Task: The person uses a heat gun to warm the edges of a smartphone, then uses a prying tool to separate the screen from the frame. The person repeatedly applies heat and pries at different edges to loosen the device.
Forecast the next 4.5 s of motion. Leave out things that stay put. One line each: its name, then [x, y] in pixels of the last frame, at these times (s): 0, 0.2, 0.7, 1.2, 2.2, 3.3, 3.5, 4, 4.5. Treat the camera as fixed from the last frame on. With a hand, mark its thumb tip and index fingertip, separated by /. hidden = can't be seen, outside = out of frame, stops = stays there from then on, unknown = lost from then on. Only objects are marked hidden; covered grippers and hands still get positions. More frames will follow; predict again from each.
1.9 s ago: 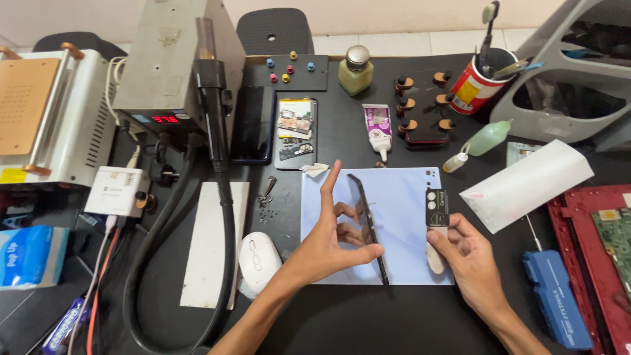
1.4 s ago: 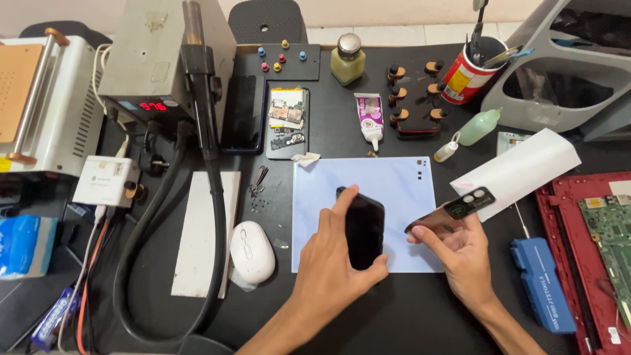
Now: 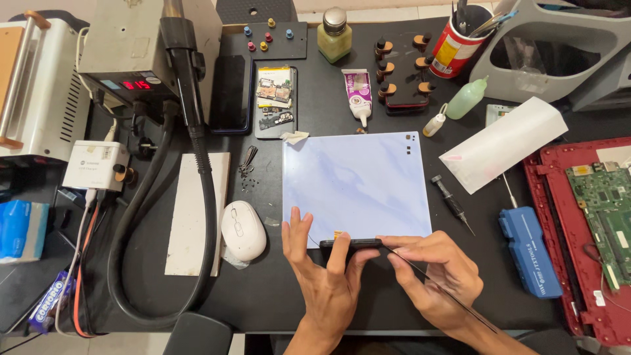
black smartphone: [350, 248] [350, 250] [351, 248] [354, 248] [353, 261] [355, 264] [355, 265] [357, 272] [357, 273]
flat metal pry tool with black handle: [442, 289] [441, 289] [440, 290] [431, 296] [449, 292] [454, 291] [456, 298] [432, 319] [429, 321]
left hand: [375, 250]/[345, 233] [375, 252]/[344, 236] [359, 256]/[346, 232] [381, 254]/[357, 239] [377, 263]/[356, 271] [383, 266]/[371, 258] [383, 266]/[371, 257] [383, 273]/[372, 264] [382, 279]/[371, 268]
right hand: [394, 261]/[404, 253] [395, 261]/[404, 252] [394, 259]/[403, 252] [389, 259]/[397, 255] [398, 273]/[397, 265] [400, 273]/[400, 265] [402, 279]/[406, 270] [391, 285]/[407, 282] [389, 291]/[401, 284]

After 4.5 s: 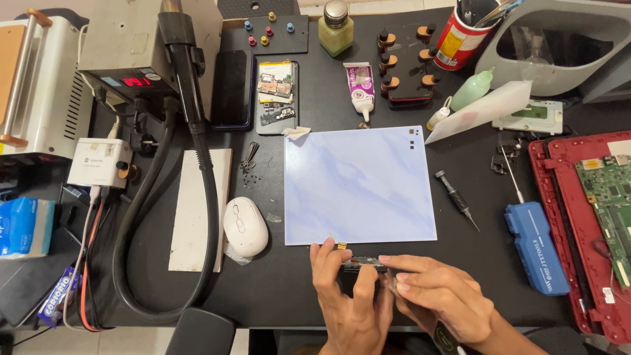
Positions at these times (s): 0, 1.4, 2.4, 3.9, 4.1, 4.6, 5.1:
black smartphone: [358, 269] [361, 273] [364, 269] [357, 243] [356, 247] [356, 253] [356, 253]
flat metal pry tool with black handle: [430, 318] [453, 302] [446, 314] [431, 297] [428, 298] [422, 303] [421, 304]
left hand: [383, 275]/[372, 264] [400, 276]/[363, 272] [390, 276]/[365, 273] [382, 253]/[358, 239] [382, 256]/[357, 243] [383, 256]/[358, 248] [381, 256]/[358, 251]
right hand: [390, 288]/[402, 281] [401, 289]/[401, 278] [404, 288]/[417, 282] [385, 252]/[401, 251] [386, 257]/[402, 257] stops

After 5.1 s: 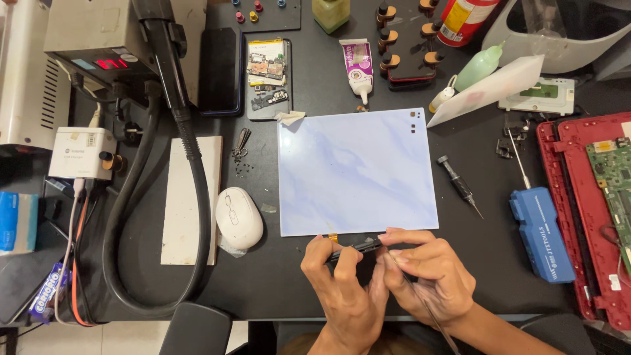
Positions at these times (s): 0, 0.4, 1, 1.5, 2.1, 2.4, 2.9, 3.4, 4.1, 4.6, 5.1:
black smartphone: [355, 250] [357, 253] [354, 251] [357, 255] [360, 259] [356, 262] [356, 205] [335, 145] [337, 160] [341, 163] [343, 164]
flat metal pry tool with black handle: [424, 304] [416, 304] [436, 285] [446, 279] [452, 274] [453, 271] [473, 225] [448, 158] [430, 156] [435, 155] [436, 160]
left hand: [381, 252]/[357, 249] [381, 254]/[357, 251] [381, 249]/[354, 249] [386, 252]/[356, 252] [395, 258]/[361, 259] [399, 260]/[344, 262] [389, 214]/[325, 173] [365, 162]/[346, 92] [365, 178]/[363, 119] [369, 178]/[363, 125] [370, 181]/[365, 127]
right hand: [384, 259]/[402, 258] [382, 256]/[397, 260] [389, 253]/[399, 251] [396, 256]/[399, 249] [396, 271]/[397, 257] [398, 274]/[397, 257] [414, 216]/[414, 202] [408, 155]/[411, 149] [395, 160]/[393, 151] stops

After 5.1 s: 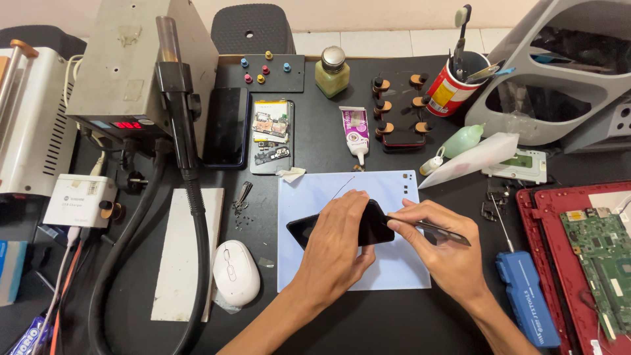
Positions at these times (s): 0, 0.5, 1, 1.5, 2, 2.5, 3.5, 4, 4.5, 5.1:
black smartphone: [341, 227] [342, 229] [350, 235] [351, 240] [354, 242] [352, 241] [360, 231] [339, 214] [312, 220] [337, 245]
flat metal pry tool with black handle: [428, 228] [428, 228] [434, 261] [434, 276] [429, 288] [437, 265] [446, 217] [428, 209] [403, 241] [399, 246]
left hand: [366, 242]/[364, 195] [370, 241]/[361, 196] [380, 248]/[357, 210] [382, 256]/[349, 224] [387, 259]/[356, 228] [384, 252]/[372, 223] [381, 247]/[367, 211] [265, 189]/[287, 164] [263, 165]/[290, 158] [313, 189]/[331, 189]
right hand: [394, 227]/[392, 217] [395, 224]/[392, 213] [397, 244]/[399, 234] [395, 251]/[401, 245] [395, 256]/[397, 244] [400, 244]/[401, 232] [409, 226]/[409, 217] [406, 209]/[404, 206] [377, 238]/[368, 240] [370, 247]/[365, 247]

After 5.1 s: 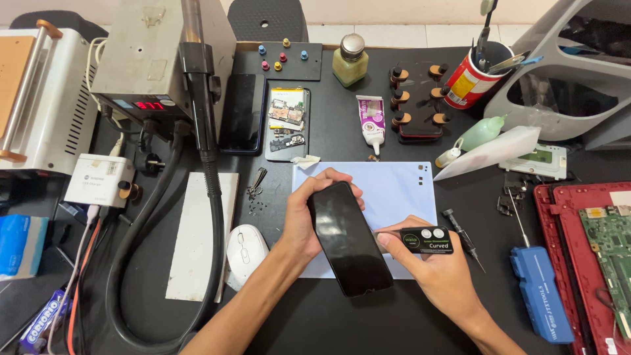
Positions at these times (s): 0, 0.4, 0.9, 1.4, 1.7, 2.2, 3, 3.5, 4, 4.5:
black smartphone: [350, 238] [351, 242] [337, 222] [320, 204] [340, 202] [387, 209] [362, 203] [357, 206] stops
flat metal pry tool with black handle: [413, 241] [417, 241] [419, 244] [395, 258] [424, 238] [476, 235] [440, 251] [420, 260] [415, 263] [412, 263]
left hand: [327, 180]/[345, 181] [331, 183]/[344, 184] [303, 170]/[317, 165] [274, 166]/[285, 149] [289, 166]/[299, 158] [409, 238]/[414, 188] [384, 222]/[377, 190] [351, 231]/[363, 200] stops
right hand: [383, 241]/[378, 240] [386, 242]/[380, 243] [390, 242]/[386, 245] [375, 246]/[372, 252] [400, 227]/[401, 234] [437, 227]/[441, 221] [410, 234]/[415, 225] [391, 238]/[399, 233] [388, 239]/[398, 236] [386, 241]/[393, 234]

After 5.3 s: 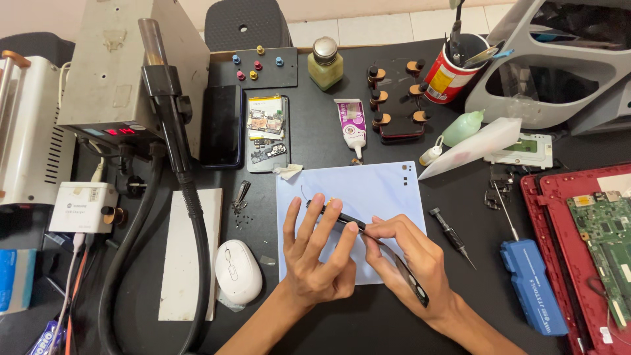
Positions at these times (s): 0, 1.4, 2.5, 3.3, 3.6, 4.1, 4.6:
black smartphone: [335, 217] [335, 217] [336, 216] [334, 220] [337, 219] [350, 233] [362, 231]
flat metal pry tool with black handle: [399, 264] [395, 265] [386, 260] [464, 232] [465, 240] stops
left hand: [342, 249]/[353, 224] [339, 243]/[350, 220] [361, 232]/[350, 224] [364, 235]/[355, 227] [366, 238]/[359, 231] [372, 252]/[371, 247] [375, 258]/[345, 228]
right hand: [368, 241]/[372, 231] [368, 243]/[367, 229] [367, 253]/[363, 237] [451, 241]/[478, 237] [450, 237]/[464, 214] [383, 278]/[386, 257] [376, 285]/[377, 266]

